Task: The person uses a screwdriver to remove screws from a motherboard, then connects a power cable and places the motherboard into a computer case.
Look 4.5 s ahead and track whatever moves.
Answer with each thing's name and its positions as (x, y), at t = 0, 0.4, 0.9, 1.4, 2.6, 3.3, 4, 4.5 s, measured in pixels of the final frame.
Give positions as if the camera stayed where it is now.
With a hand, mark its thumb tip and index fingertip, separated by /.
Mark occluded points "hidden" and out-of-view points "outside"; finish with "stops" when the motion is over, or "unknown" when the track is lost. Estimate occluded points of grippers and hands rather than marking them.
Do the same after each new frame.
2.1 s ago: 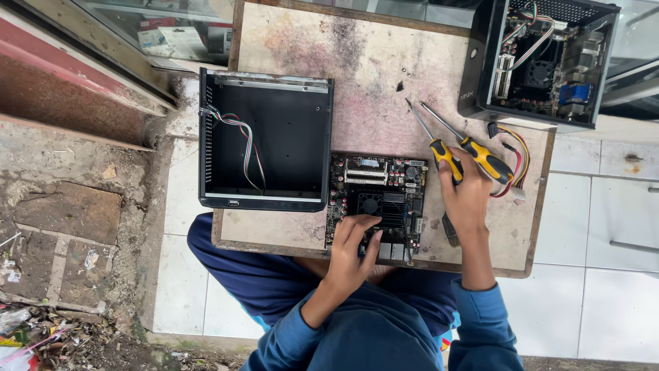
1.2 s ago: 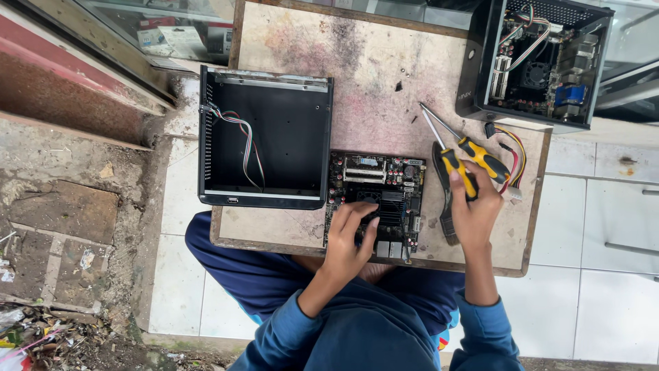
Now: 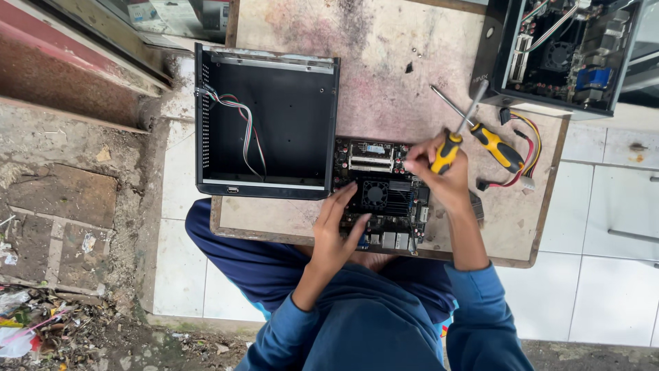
yellow and black screwdriver: (451, 144) (456, 183) (451, 207) (440, 207) (390, 210) (464, 186) (462, 209) (485, 188)
left hand: (367, 213)/(357, 186) (379, 208)/(374, 176) (374, 207)/(376, 176) (376, 207)/(378, 177) (376, 209)/(377, 181) (376, 203)/(371, 176) (378, 206)/(375, 176) (387, 205)/(376, 172)
right hand: (404, 164)/(429, 164) (416, 185)/(436, 195) (412, 206)/(431, 218) (398, 201)/(418, 213) (387, 210)/(394, 210) (462, 203)/(479, 184) (463, 224)/(455, 211) (488, 203)/(491, 191)

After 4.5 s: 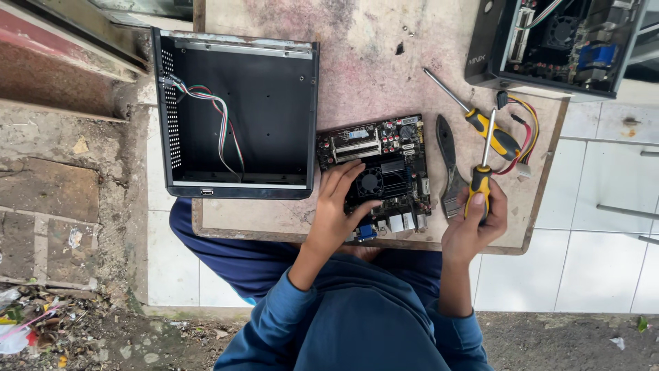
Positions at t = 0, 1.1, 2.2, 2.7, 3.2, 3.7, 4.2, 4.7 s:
yellow and black screwdriver: (481, 177) (464, 154) (474, 160) (475, 156) stops
left hand: (378, 199)/(365, 164) (378, 198)/(374, 166) (401, 199)/(395, 162) (396, 197)/(393, 161) (400, 208)/(388, 152) (386, 201)/(370, 156) (377, 201)/(365, 178) (373, 197)/(367, 174)
right hand: (483, 194)/(486, 180) (444, 153)/(451, 157) (445, 149)/(452, 166) stops

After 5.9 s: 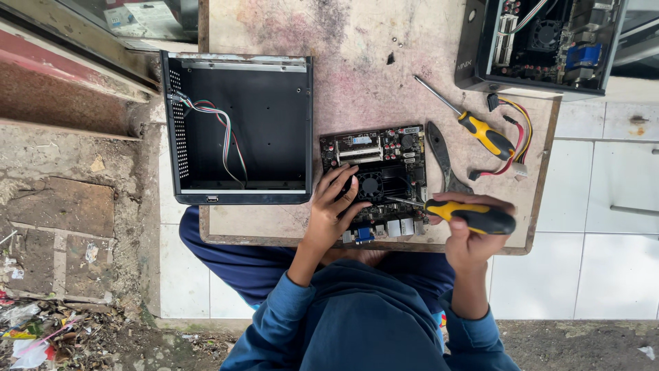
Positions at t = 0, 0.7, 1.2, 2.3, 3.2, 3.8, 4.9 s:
yellow and black screwdriver: (445, 209) (432, 209) (430, 210) hidden hidden hidden hidden
right hand: (458, 218)/(468, 200) (434, 215)/(451, 203) (432, 215)/(449, 202) (422, 205)/(386, 197) (414, 216)/(399, 204) (410, 210)/(394, 202) (411, 214)/(411, 190)

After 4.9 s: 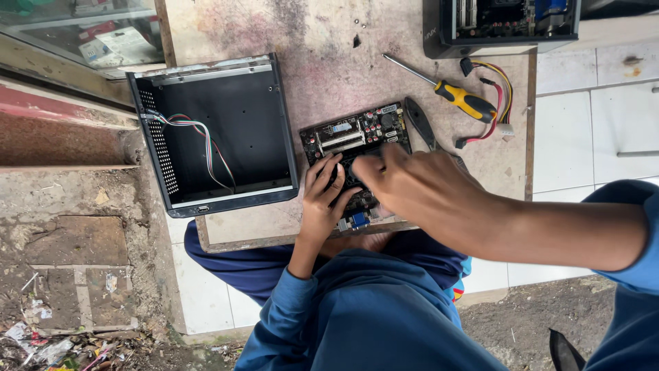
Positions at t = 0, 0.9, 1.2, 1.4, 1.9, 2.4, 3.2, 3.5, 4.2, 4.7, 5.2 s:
yellow and black screwdriver: hidden (390, 169) (440, 157) (472, 147) (400, 51) (366, 37) (383, 150) (381, 152) (387, 154) (385, 153) (426, 127)
right hand: (394, 193)/(387, 169) (389, 181)/(405, 178) (426, 168)/(447, 140) (481, 118)/(489, 127) (383, 58)/(389, 47) (362, 50)/(367, 28) (380, 156)/(358, 136) (376, 155)/(353, 136) (381, 158)/(356, 138) (374, 157)/(352, 139) (426, 119)/(418, 103)

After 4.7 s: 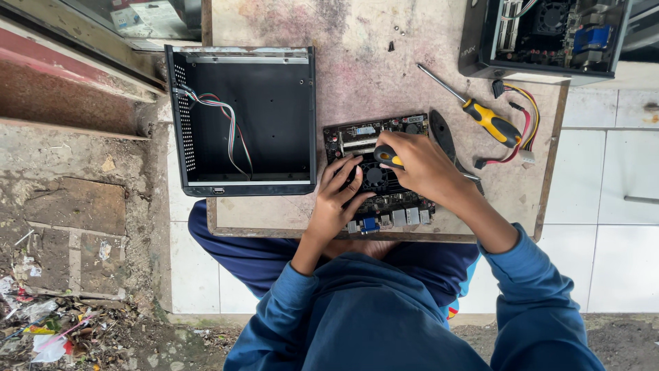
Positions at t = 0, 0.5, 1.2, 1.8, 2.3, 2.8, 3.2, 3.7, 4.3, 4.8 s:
yellow and black screwdriver: (405, 161) (457, 140) (437, 165) (433, 171) (393, 165) (397, 155) hidden hidden hidden hidden
right hand: (393, 163)/(374, 142) (461, 133)/(452, 116) (473, 166)/(444, 154) (472, 176)/(438, 160) (385, 169)/(402, 149) (458, 146)/(400, 147) (416, 166)/(381, 172) (419, 169)/(377, 150) (410, 169)/(372, 167) (422, 164)/(389, 157)

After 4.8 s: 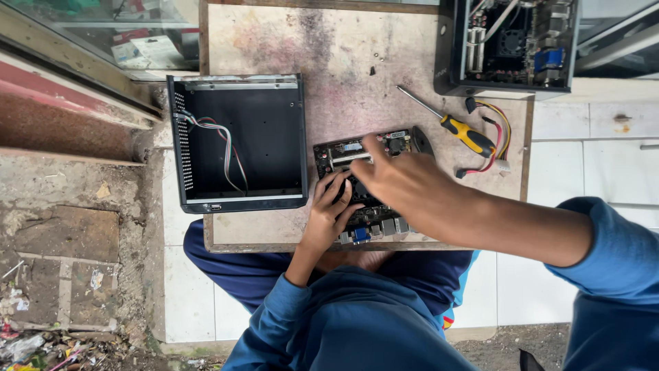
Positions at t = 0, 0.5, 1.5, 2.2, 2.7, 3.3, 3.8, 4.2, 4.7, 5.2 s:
yellow and black screwdriver: hidden hidden hidden hidden (401, 169) (407, 110) (412, 71) (385, 72) (383, 148) (363, 186)
left hand: (361, 204)/(354, 180) (361, 203)/(353, 178) (359, 201)/(357, 184) (362, 203)/(353, 179) (363, 203)/(354, 179) (363, 203)/(354, 179) (364, 205)/(354, 181) (364, 204)/(355, 180) (362, 203)/(352, 184) (366, 207)/(358, 197)
right hand: (403, 174)/(374, 170) (392, 173)/(370, 165) (378, 177)/(370, 185) (404, 175)/(386, 178) (392, 159)/(417, 158) (390, 159)/(415, 156) (394, 76)/(394, 71) (382, 79)/(384, 66) (374, 152)/(362, 147) (372, 181)/(363, 180)

